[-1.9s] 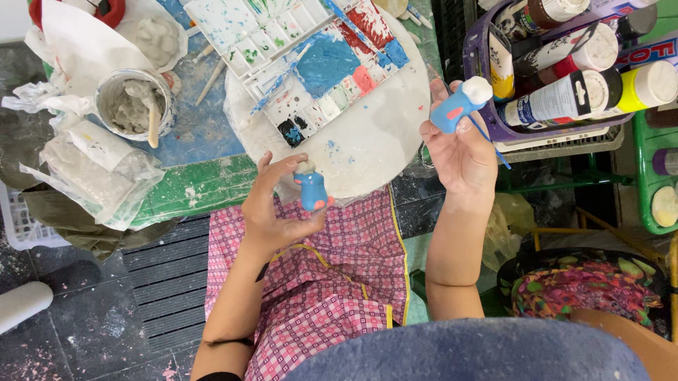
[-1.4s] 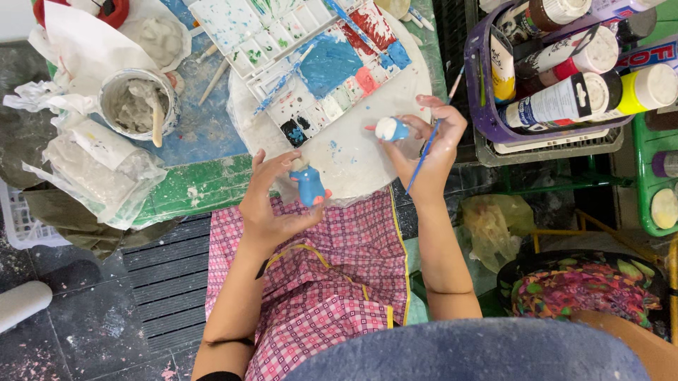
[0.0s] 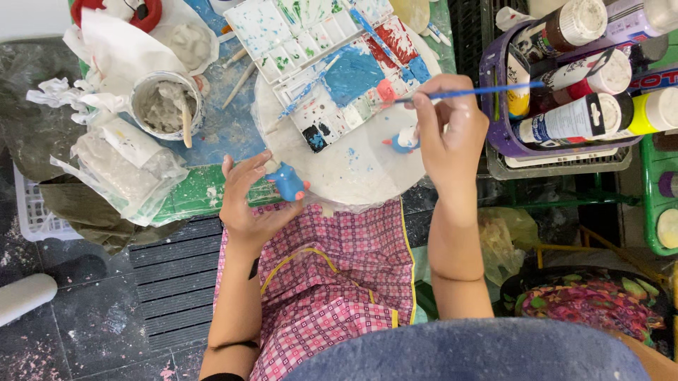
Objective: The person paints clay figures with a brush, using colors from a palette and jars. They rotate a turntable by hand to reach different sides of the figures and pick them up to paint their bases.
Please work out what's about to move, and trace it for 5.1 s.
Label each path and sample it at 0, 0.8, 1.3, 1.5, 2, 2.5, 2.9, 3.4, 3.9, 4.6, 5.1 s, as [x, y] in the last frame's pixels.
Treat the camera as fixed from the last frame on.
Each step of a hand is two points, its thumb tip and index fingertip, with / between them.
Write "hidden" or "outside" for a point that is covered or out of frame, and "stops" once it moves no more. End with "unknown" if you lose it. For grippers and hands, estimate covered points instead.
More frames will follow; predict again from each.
blue clay figure with gray hat: [286, 181] [293, 187] [297, 187] [300, 186] [304, 186] [311, 187] [317, 187] [320, 189] stops
thin blue paintbrush: [466, 92] [491, 47] [486, 55] [489, 60] [487, 66] [425, 206] [400, 192] stops
left hand: [299, 191]/[262, 169] [307, 196]/[270, 174] [311, 198]/[274, 175] [314, 200]/[276, 175] [315, 197]/[279, 176] [317, 200]/[291, 167] [320, 196]/[298, 168] [323, 199]/[302, 173] stops
right hand: [419, 96]/[423, 92] [456, 50]/[464, 55] [453, 55]/[461, 60] [458, 59]/[463, 63] [457, 62]/[466, 66] [408, 192]/[416, 187] [370, 188]/[379, 185] [366, 183]/[378, 181] stops

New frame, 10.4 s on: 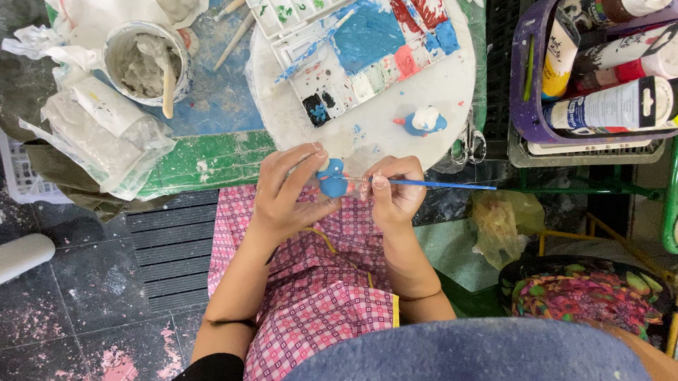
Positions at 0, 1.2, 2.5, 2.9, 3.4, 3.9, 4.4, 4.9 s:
blue clay figure with gray hat: [332, 178] [332, 176] [332, 180] [332, 178] [333, 177] [332, 178] [329, 179] [311, 177]
thin blue paintbrush: [417, 183] [422, 188] [524, 180] [421, 217] [415, 212] [417, 211] [437, 205] [439, 191]
left hand: [336, 191]/[319, 156] [335, 189]/[321, 157] [336, 193]/[320, 160] [336, 193]/[319, 161] [338, 193]/[322, 161] [338, 193]/[321, 161] [336, 190]/[314, 157] [322, 197]/[303, 136]
right hand: [377, 174]/[383, 172] [396, 184]/[403, 176] [502, 150]/[497, 156] [391, 206]/[399, 192] [377, 201]/[387, 186] [377, 200]/[385, 185] [407, 197]/[412, 184] [421, 187]/[418, 179]

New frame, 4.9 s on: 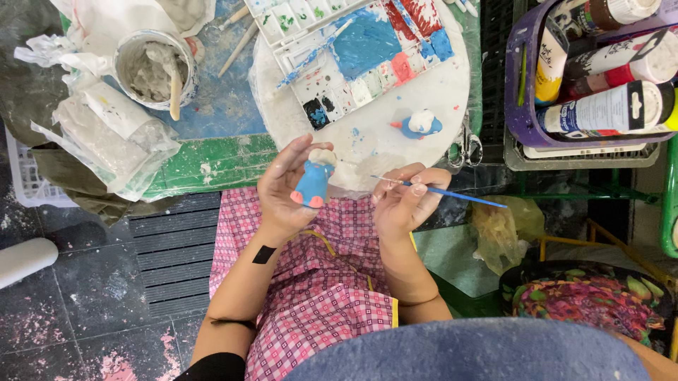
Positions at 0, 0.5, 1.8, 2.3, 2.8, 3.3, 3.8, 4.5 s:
blue clay figure with gray hat: [314, 179] [344, 181] [340, 182] [342, 181] [340, 178] [327, 179] stops
thin blue paintbrush: [439, 192] [433, 187] [431, 193] [438, 191] [435, 189] [429, 190] [411, 194] [410, 195]
left hand: [324, 198]/[306, 139] [351, 199]/[328, 151] [350, 206]/[320, 172] [350, 199]/[327, 170] [349, 198]/[330, 163] [335, 200]/[304, 158] [334, 201]/[301, 162] [337, 204]/[301, 168]
right hand: [421, 187]/[418, 181] [408, 186]/[408, 178] [403, 190]/[404, 184] [415, 184]/[414, 181] [415, 182]/[412, 179] [404, 186]/[405, 179] [375, 184]/[384, 179] [372, 184]/[382, 179]

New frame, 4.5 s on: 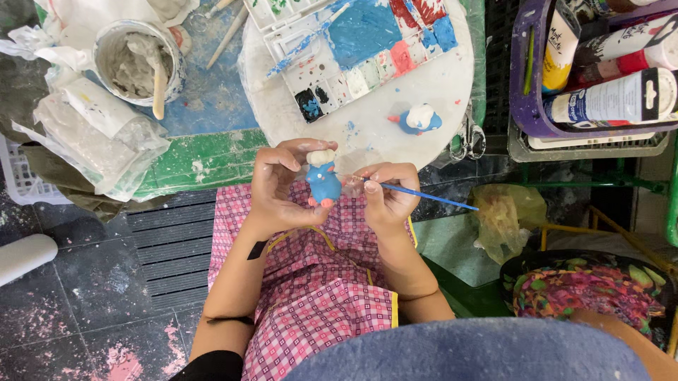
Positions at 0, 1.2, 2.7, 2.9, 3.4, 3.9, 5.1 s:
blue clay figure with gray hat: [323, 180] [302, 171] [312, 165] [312, 166] [311, 166] [316, 166] [330, 169]
thin blue paintbrush: [410, 192] [419, 189] [391, 224] [389, 227] [392, 229] [419, 207] [406, 226]
left hand: [334, 202]/[296, 165] [313, 193]/[279, 148] [323, 186]/[287, 151] [323, 187]/[287, 152] [323, 186]/[286, 152] [327, 188]/[292, 151] [346, 199]/[299, 153]
right hand: [370, 181]/[381, 175] [393, 183]/[400, 176] [350, 206]/[365, 203] [346, 207]/[363, 204] [349, 207]/[365, 206] [388, 196]/[402, 188] [370, 213]/[389, 205]

